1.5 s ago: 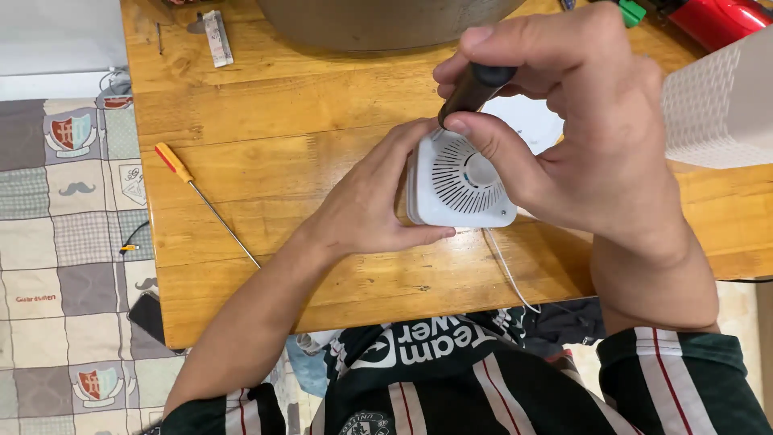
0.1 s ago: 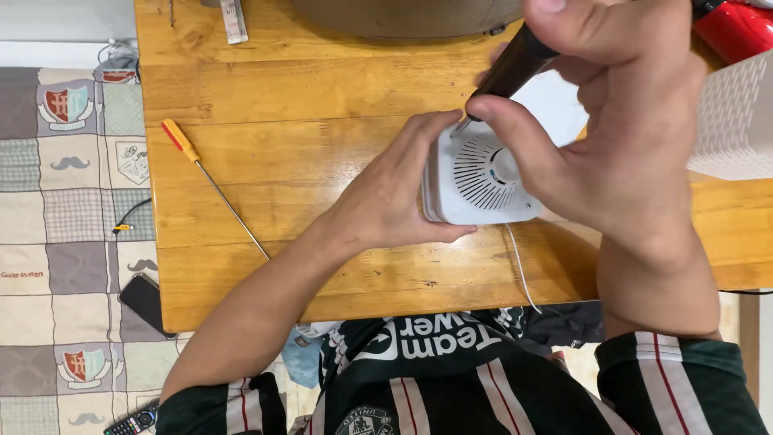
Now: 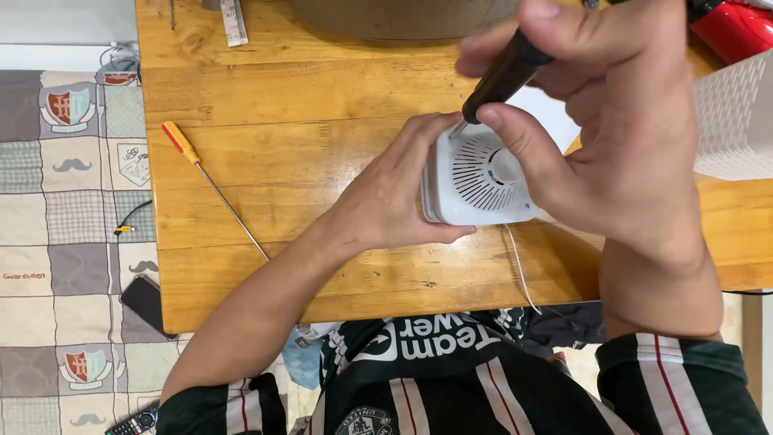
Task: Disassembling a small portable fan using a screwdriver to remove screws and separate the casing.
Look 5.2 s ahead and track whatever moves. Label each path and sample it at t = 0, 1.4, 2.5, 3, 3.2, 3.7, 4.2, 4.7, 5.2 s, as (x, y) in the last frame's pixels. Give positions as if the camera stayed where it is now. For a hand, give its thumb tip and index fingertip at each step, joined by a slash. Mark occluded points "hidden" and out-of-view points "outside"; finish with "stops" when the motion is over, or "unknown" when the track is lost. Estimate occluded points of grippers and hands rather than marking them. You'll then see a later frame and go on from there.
black-handled screwdriver: (500, 80) (493, 87) (503, 89) (496, 85) (513, 72) (494, 87) (501, 77) (505, 84) (496, 92)
left hand: (471, 234)/(460, 116) (469, 235)/(458, 123) (468, 233)/(456, 116) (468, 234)/(458, 119) (468, 234)/(459, 121) (469, 234)/(462, 118) (455, 218)/(456, 122) (437, 205)/(454, 118) (442, 197)/(447, 124)
right hand: (482, 106)/(545, 20) (473, 104)/(533, 40) (461, 107)/(541, 62) (472, 105)/(541, 56) (470, 94)/(569, 40) (472, 108)/(545, 54) (461, 91)/(518, 34) (466, 114)/(544, 36) (459, 107)/(528, 46)

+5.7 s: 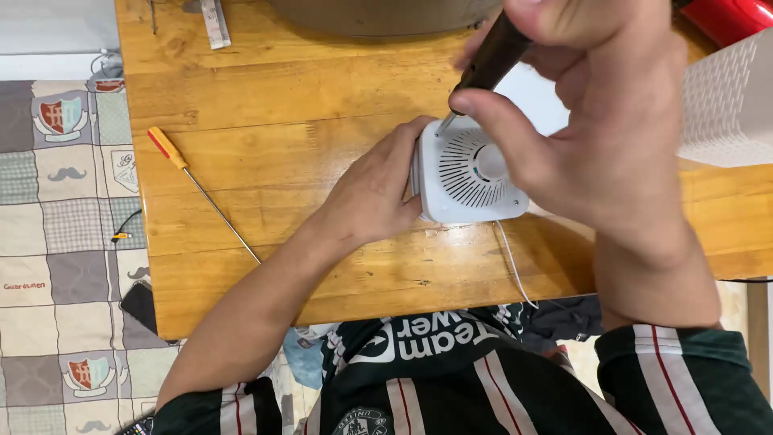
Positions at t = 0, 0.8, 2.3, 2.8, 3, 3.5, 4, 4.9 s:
black-handled screwdriver: (488, 66) (488, 75) (630, 34) (682, 36) (672, 53) (530, 120) (552, 33) (510, 78)
white portable fan body: (471, 170) (470, 168) (474, 171) (460, 154) (447, 145) (416, 118) (451, 90) (437, 135)
small green circuit board with white cable: hidden hidden hidden (514, 220) (521, 225) (499, 205) hidden hidden
left hand: (430, 197)/(437, 123) (432, 196)/(435, 121) (461, 251)/(457, 126) (456, 230)/(402, 99) (438, 212)/(375, 84) (382, 159)/(329, 62) (400, 146)/(357, 83) (374, 155)/(347, 112)
right hand: (457, 96)/(529, 24) (443, 104)/(516, 27) (646, 8)/outside outside/(669, 3) outside/(658, 72) (468, 193)/(487, 125) (497, 58)/(522, 20) (473, 115)/(468, 55)

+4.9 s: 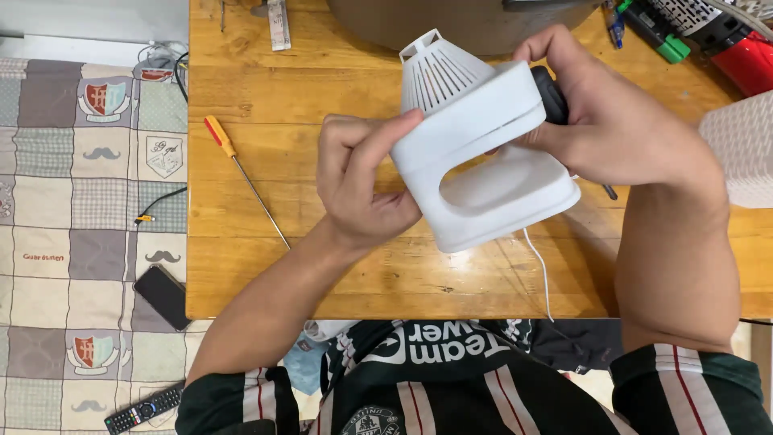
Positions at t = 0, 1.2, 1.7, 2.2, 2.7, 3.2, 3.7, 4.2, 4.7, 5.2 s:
black-handled screwdriver: (552, 103) (565, 205) (751, 132) (713, 133) (635, 130) (610, 162) (581, 189) (565, 194) (564, 197) (567, 179)
white portable fan body: (481, 147) (448, 100) (460, 108) (472, 151) (473, 147) (491, 144) (491, 147) (482, 150) stops
small green circuit board with white cable: hidden (516, 141) (584, 81) (553, 105) (530, 97) (491, 116) (491, 119) (490, 117) (494, 122) (489, 135)
left hand: (427, 158)/(409, 116) (433, 131)/(382, 61) (431, 140)/(393, 68) (428, 154)/(444, 123) (434, 136)/(442, 100) (428, 139)/(442, 114) (487, 226)/(468, 166) (485, 223)/(436, 191) (473, 188)/(432, 197) (448, 170)/(425, 199)
right hand: (513, 134)/(515, 78) (544, 230)/(572, 222) (652, 145)/(636, 145) (617, 123)/(596, 117) (548, 136)/(538, 118) (554, 161)/(527, 165) (583, 191)/(525, 172) (552, 200)/(503, 184) (553, 211)/(502, 172) (560, 189)/(502, 170)

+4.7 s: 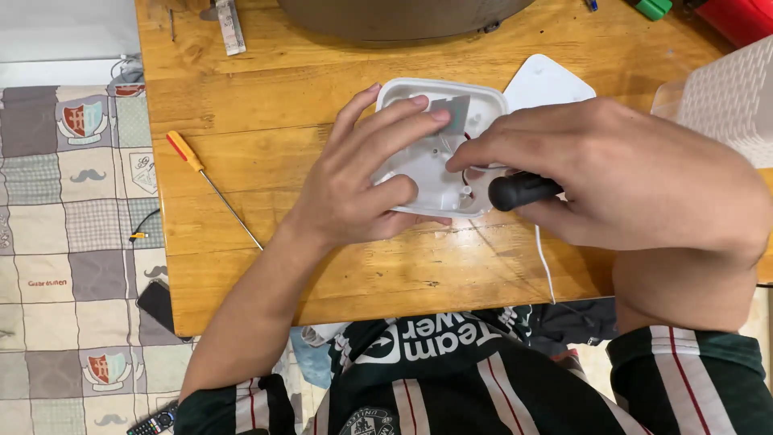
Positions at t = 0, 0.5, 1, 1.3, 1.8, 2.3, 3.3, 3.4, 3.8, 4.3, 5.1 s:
black-handled screwdriver: (529, 190) (532, 170) (526, 198) (529, 211) (515, 209) (506, 189) (497, 162) (497, 160) (493, 158) (491, 154) (583, 55)
small green circuit board with white cable: (449, 116) (446, 130) (437, 144) (441, 148) (446, 147) (449, 152) (447, 161) (447, 157) stops
left hand: (436, 188)/(395, 200) (409, 171)/(388, 203) (399, 169)/(388, 200) (405, 174)/(390, 204) (408, 174)/(391, 205) (416, 179)/(394, 202) (423, 175)/(415, 195) (435, 177)/(418, 193) (431, 178)/(406, 200) stops
right hand: (521, 204)/(462, 169) (526, 181)/(464, 166) (515, 215)/(472, 187) (529, 221)/(479, 200) (499, 230)/(462, 201) (475, 211)/(469, 193) (494, 160)/(473, 168) (497, 155)/(473, 164) (493, 161)/(484, 163) (488, 161)/(480, 157) (570, 88)/(603, 88)

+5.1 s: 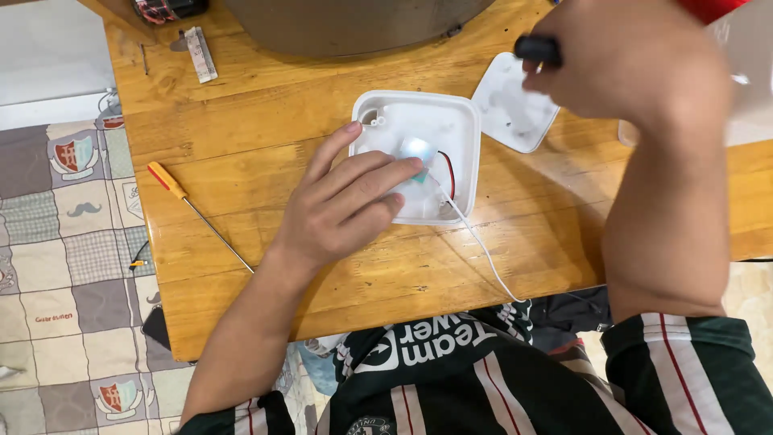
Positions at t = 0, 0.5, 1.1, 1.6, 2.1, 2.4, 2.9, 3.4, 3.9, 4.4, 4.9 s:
black-handled screwdriver: (543, 50) (502, 87) (484, 138) (454, 152) (446, 147) (451, 146) (456, 153) (452, 153) (458, 133) stops
left hand: (399, 183)/(375, 213) (399, 184)/(385, 206) (410, 183)/(415, 184) (406, 180)/(417, 180) (406, 177)/(414, 178) (409, 184)/(406, 191) (406, 182)/(407, 184) stops
right hand: (535, 83)/(568, 80) (529, 102)/(524, 96) (469, 139)/(436, 146) (446, 149)/(418, 156) (432, 143)/(413, 157) (438, 140)/(411, 164) (439, 152)/(406, 151) (446, 151)/(410, 153) (427, 150)/(416, 154) (445, 144)/(421, 152) (468, 144)/(422, 149)

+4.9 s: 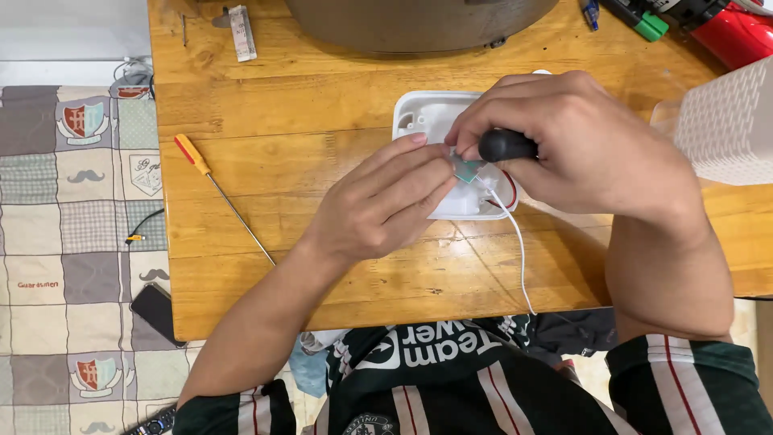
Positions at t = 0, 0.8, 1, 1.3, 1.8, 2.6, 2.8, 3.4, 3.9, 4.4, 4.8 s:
black-handled screwdriver: (511, 146) (511, 160) (532, 153) (546, 158) (535, 154) (509, 154) (507, 156) (500, 157) (505, 160) (508, 162) (633, 116)
small green circuit board with white cable: (466, 169) (467, 167) (468, 163) (475, 164) (474, 166) (457, 164) (456, 162) (452, 161) (455, 162) (455, 162) (457, 151)
left hand: (446, 180)/(448, 183) (446, 180)/(455, 175) (447, 181)/(454, 177) (446, 182)/(457, 177) (448, 186)/(457, 179) (431, 185)/(437, 185) (467, 222)/(440, 185) (477, 232)/(462, 175) stops
right hand: (514, 155)/(468, 155) (505, 147)/(468, 156) (532, 160)/(470, 154) (521, 169)/(470, 156) (521, 159)/(472, 160) (495, 157)/(455, 154) (487, 160)/(452, 152) (479, 154)/(452, 152) (483, 156)/(456, 152) (490, 162)/(456, 156) (620, 187)/(571, 118)

